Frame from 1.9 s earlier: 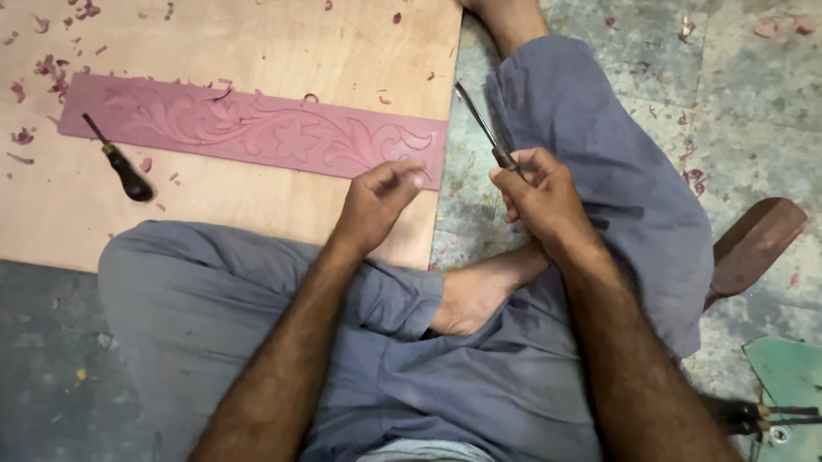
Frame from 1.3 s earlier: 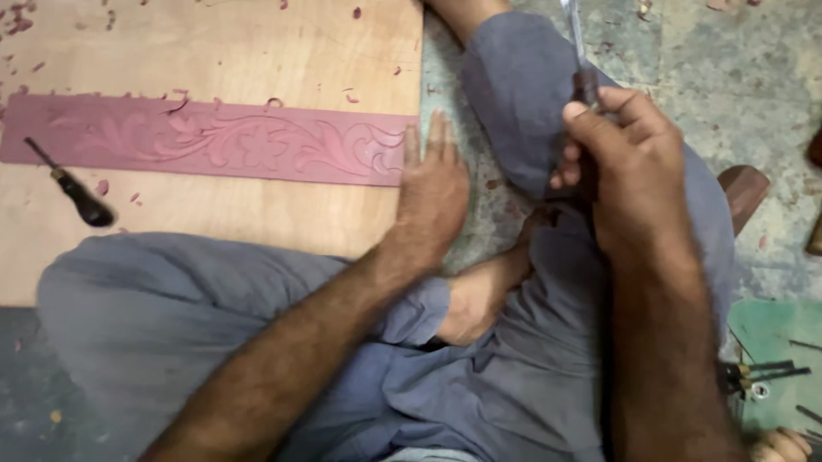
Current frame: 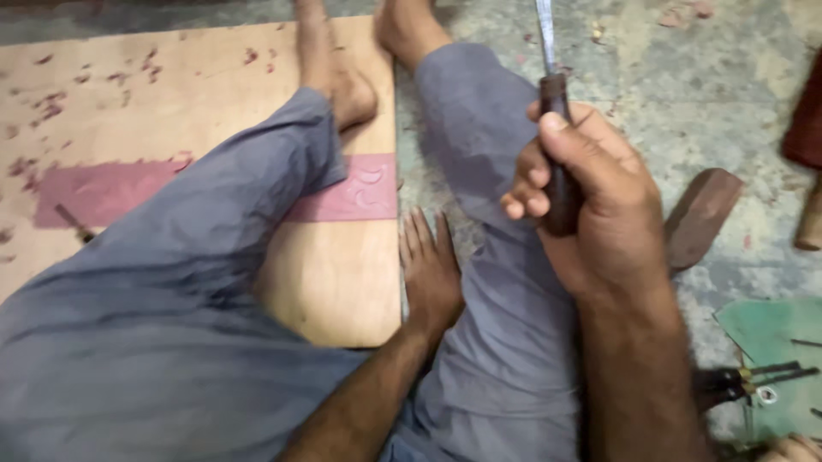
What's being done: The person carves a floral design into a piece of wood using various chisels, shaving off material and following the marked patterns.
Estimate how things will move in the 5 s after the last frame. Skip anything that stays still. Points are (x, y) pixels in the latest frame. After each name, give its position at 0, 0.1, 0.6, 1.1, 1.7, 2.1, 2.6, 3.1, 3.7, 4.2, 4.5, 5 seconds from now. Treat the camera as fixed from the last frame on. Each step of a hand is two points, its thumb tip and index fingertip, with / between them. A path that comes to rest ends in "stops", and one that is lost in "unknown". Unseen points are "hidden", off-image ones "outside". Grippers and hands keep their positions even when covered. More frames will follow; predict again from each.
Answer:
brown-handled carving gouge: (554, 98) (536, 102) (520, 85) (502, 110) (486, 101) (495, 105) (479, 128) (506, 135) (493, 135) (485, 147) (483, 160) (474, 159)
left hand: (476, 262)/(440, 213) (480, 214)/(435, 172) (482, 163)/(453, 130) (466, 191)/(444, 159) (462, 163)/(444, 119) (448, 174)/(442, 155) (473, 231)/(454, 201) (467, 254)/(463, 246) (462, 233)/(471, 234) (295, 268)/(297, 274) (204, 208)/(216, 234) (174, 145)/(205, 153)
right hand: (563, 121)/(538, 116) (545, 128)/(518, 123) (526, 112)/(504, 112) (509, 138)/(490, 139) (489, 131)/(473, 129) (499, 129)/(483, 129) (482, 152)/(474, 156) (503, 153)/(501, 156) (489, 151)/(488, 152) (483, 165)/(482, 170) (474, 175)/(482, 176) (467, 170)/(474, 169)

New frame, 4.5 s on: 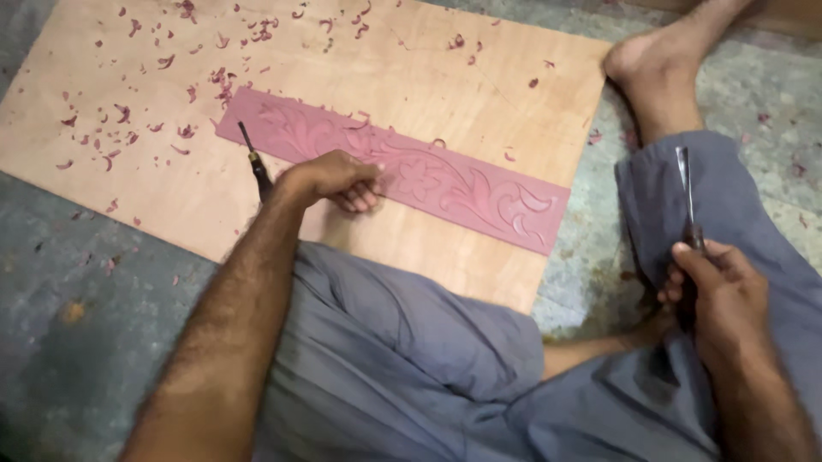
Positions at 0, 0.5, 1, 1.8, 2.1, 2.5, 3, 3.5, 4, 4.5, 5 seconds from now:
brown-handled carving gouge: (695, 237) (674, 228) (667, 229) (672, 225) (677, 225) (680, 229) (662, 216) (677, 218) (692, 220) (677, 227) (594, 238)
black-handled chisel with brass ferrule: (257, 163) (257, 163) (257, 163) (257, 163) (257, 163) (257, 163) (254, 169) (245, 248) (280, 195) (214, 185) (362, 169)
left hand: (379, 167)/(375, 192) (384, 102)/(398, 115) (421, 93)/(427, 94) (595, 197)/(608, 142) (480, 62)/(461, 23) (432, 146)/(428, 119) (271, 174)/(238, 167) (245, 252)/(257, 255) (272, 201)/(287, 210) (225, 187)/(242, 191) (355, 191)/(347, 194)
right hand: (678, 248)/(682, 251) (661, 236)/(667, 237) (651, 236)/(653, 237) (657, 235)/(656, 234) (664, 234)/(663, 235) (671, 242)/(670, 244) (647, 228)/(655, 247) (642, 218)/(652, 249) (675, 243)/(682, 260) (655, 244)/(664, 248) (583, 256)/(595, 250)

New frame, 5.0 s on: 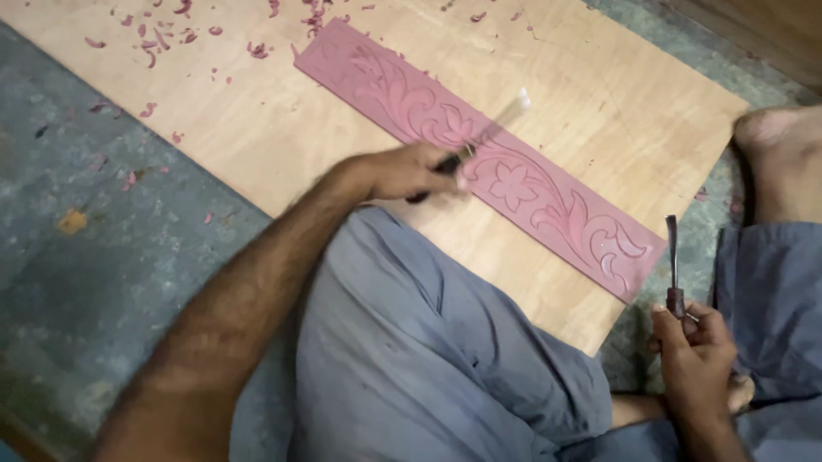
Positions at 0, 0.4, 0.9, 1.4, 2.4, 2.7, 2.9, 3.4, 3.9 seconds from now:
brown-handled carving gouge: (676, 298) (675, 303) (672, 300) (669, 298) (648, 307) (644, 308) (659, 293) (662, 301) (678, 290)
black-handled chisel with brass ferrule: (465, 153) (395, 113) (360, 93) (334, 166) (343, 180) stops
left hand: (459, 178)/(441, 176) (399, 142)/(382, 142) (373, 126)/(363, 126) (329, 182)/(319, 160) (280, 69)/(271, 71) (326, 196)/(343, 211) (384, 198)/(351, 196) (581, 323)/(573, 294) (558, 271)/(566, 229)
right hand: (660, 311)/(670, 308) (660, 318)/(669, 311) (659, 316)/(666, 314) (641, 289)/(652, 292) (634, 325)/(643, 317) (631, 322)/(636, 315) (645, 310)/(650, 305) (673, 315)/(652, 315) (688, 303)/(667, 305)

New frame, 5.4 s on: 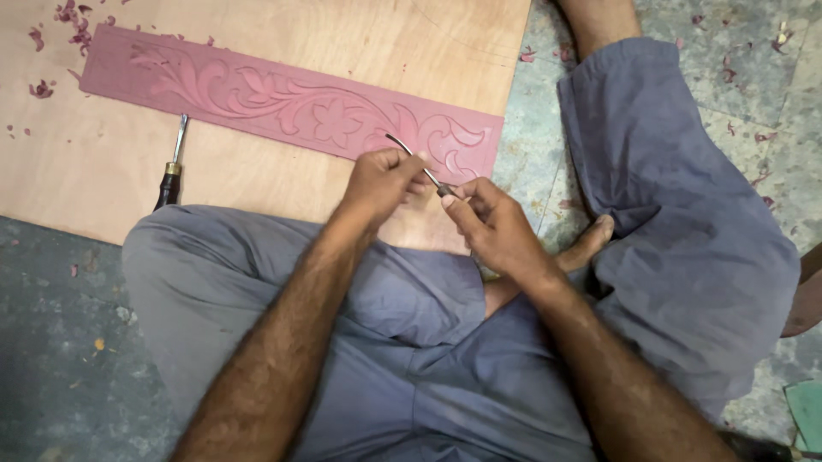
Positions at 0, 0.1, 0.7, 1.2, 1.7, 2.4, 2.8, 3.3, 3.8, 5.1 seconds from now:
brown-handled carving gouge: (442, 190) (443, 193) (442, 194) (442, 195) (510, 155) (491, 165) (492, 170) (489, 170) (491, 168) (473, 175)
left hand: (428, 157)/(428, 176) (422, 151)/(422, 171) (394, 141)/(405, 144) (382, 139)/(397, 152) (421, 202)/(413, 150) (469, 162)/(483, 174) (466, 148)/(483, 169) (464, 148)/(481, 170) (466, 153)/(482, 175) (456, 159)/(383, 82)
right hand: (452, 199)/(452, 204) (451, 202)/(447, 210) (457, 196)/(448, 214) (457, 197)/(451, 218) (510, 166)/(506, 170) (501, 182)/(501, 163) (496, 178)/(495, 158) (492, 174)/(490, 156) (498, 175)/(494, 162) (481, 192)/(481, 172)

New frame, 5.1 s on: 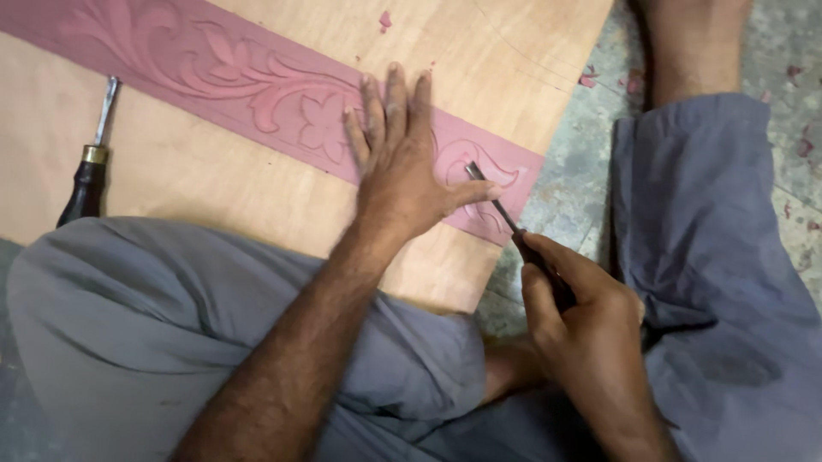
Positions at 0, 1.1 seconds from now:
right hand: (531, 270)/(532, 239) (535, 247)/(530, 225)

